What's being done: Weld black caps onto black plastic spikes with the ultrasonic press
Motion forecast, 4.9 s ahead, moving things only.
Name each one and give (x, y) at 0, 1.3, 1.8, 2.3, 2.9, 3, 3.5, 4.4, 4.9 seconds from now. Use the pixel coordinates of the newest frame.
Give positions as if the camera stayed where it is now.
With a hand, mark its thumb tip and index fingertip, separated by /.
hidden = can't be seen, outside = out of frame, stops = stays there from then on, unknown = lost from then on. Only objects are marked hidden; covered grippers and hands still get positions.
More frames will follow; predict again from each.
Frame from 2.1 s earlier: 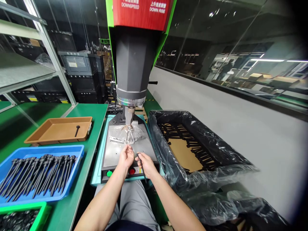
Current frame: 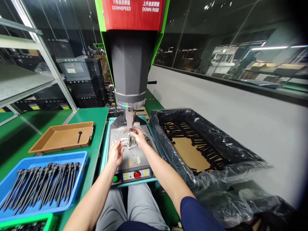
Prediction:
left hand: (120, 141)/(120, 141) (118, 139)/(116, 140) (118, 142)/(117, 143) (107, 157)/(105, 155) (113, 176)/(106, 170) (113, 176)/(106, 170) (113, 177)/(107, 170) (113, 177)/(107, 171) (112, 174)/(109, 168)
right hand: (132, 132)/(132, 128) (142, 128)/(140, 130) (144, 129)/(140, 132) (154, 146)/(154, 148) (159, 171)/(165, 162) stops

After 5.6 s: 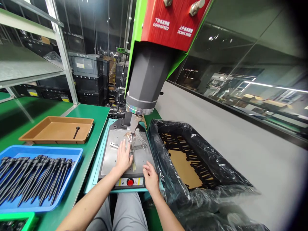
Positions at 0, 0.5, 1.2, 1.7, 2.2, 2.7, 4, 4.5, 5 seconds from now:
black plastic spike with cap: (132, 139) (132, 139) (132, 138) (133, 165) (135, 181) (130, 178) (118, 172) (37, 165) (42, 173)
left hand: (130, 155)/(130, 143) (128, 150)/(131, 140) (127, 148)/(131, 140) (125, 157)/(128, 153) (131, 174)/(133, 165) (126, 168)/(125, 162) (121, 176)/(122, 176) (45, 167)/(42, 170) (52, 173)/(48, 177)
right hand: (145, 168)/(146, 162) (133, 140)/(133, 134) (134, 135)/(133, 133) (138, 156)/(138, 155) (132, 169)/(134, 168) (130, 175)/(126, 179) (117, 178)/(121, 176) (113, 187)/(114, 182) (115, 193)/(115, 191)

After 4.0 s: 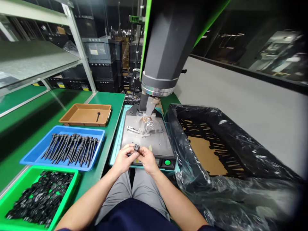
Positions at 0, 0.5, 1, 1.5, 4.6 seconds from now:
black plastic spike with cap: (136, 150) (75, 139) (80, 145) (92, 145) hidden
left hand: (139, 153)/(140, 153) (79, 141)/(78, 144) (85, 147)/(83, 149) (96, 148)/(95, 149) (121, 181)/(120, 176)
right hand: (135, 154)/(139, 154) (132, 162)/(132, 158) (134, 167)/(134, 165) (134, 170)/(134, 169) (219, 208)/(229, 211)

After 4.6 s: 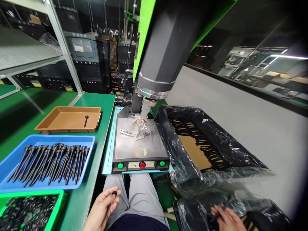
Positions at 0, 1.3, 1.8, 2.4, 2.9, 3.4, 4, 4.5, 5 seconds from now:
black plastic spike: hidden (135, 179) (140, 176) (156, 174) (146, 147) (163, 132) (149, 148) (146, 152) (146, 143)
round black cap: (115, 194) (131, 170) (136, 168) (150, 160) (145, 137) (165, 123) (145, 136) hidden hidden
left hand: (118, 195)/(117, 188) (128, 168)/(128, 163) (136, 171)/(135, 164) (148, 164)/(146, 158) (132, 139)/(135, 140) (132, 141)/(131, 139) (144, 146)/(136, 136) (142, 140)/(140, 134) (148, 139)/(143, 132)
right hand: (214, 204)/(222, 205) (138, 185)/(134, 183) (141, 182)/(138, 183) (150, 158)/(145, 160) (146, 133)/(144, 136) (164, 122)/(161, 120) (143, 136)/(142, 134) (137, 138)/(136, 137) unknown

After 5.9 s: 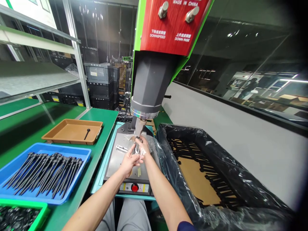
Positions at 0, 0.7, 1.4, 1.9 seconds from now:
left hand: (140, 154)/(134, 145) (138, 153)/(130, 145) (139, 157)/(134, 149) (143, 158)/(139, 151)
right hand: (136, 139)/(137, 136) (140, 151)/(141, 144) (150, 151)/(144, 152) (151, 146)/(152, 147)

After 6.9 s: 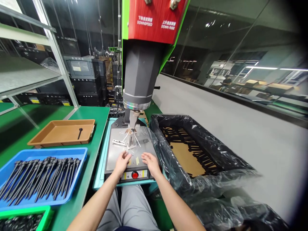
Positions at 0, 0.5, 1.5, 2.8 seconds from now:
black plastic spike: (131, 137) (131, 137) (133, 135) (126, 165)
round black cap: (132, 130) (132, 130) (133, 131) (126, 161)
left hand: (130, 153)/(128, 151) (133, 145)/(130, 142) (130, 141)/(124, 134) (126, 172)/(128, 168)
right hand: (145, 155)/(144, 153) (132, 143)/(131, 138) (134, 133)/(134, 132) (125, 168)/(126, 157)

